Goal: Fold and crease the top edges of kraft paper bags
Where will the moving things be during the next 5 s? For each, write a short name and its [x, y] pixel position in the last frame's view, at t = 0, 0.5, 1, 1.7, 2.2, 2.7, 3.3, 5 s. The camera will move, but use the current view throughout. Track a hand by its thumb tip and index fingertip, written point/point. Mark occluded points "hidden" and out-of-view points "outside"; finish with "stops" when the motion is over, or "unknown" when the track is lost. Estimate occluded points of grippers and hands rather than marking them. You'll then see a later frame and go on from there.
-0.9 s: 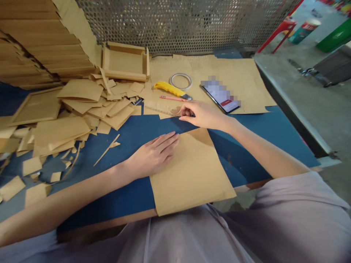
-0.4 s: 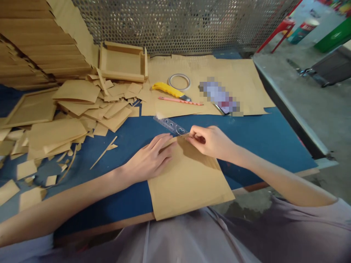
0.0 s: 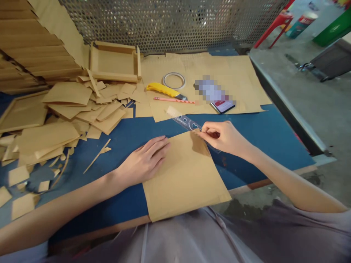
clear plastic stencil ruler: [193, 127] [211, 124] [177, 137] [180, 137] [161, 144] [136, 156] [122, 159] [123, 155]
flat kraft paper bag: [184, 176] [184, 176] [185, 169] [184, 168] [185, 167] [184, 167] [185, 165] [177, 158]
left hand: [163, 157]/[172, 147] [164, 153]/[173, 144] [167, 132]/[174, 132] [174, 131]/[178, 135] [153, 142]/[164, 146] [125, 157]/[144, 158] [136, 146]/[144, 141] unknown
right hand: [200, 135]/[209, 139] [213, 131]/[220, 137] [185, 137]/[181, 137] [193, 126]/[195, 130] [193, 127]/[195, 130] [193, 127]/[195, 131] [185, 137]/[185, 123] [197, 125]/[197, 126]

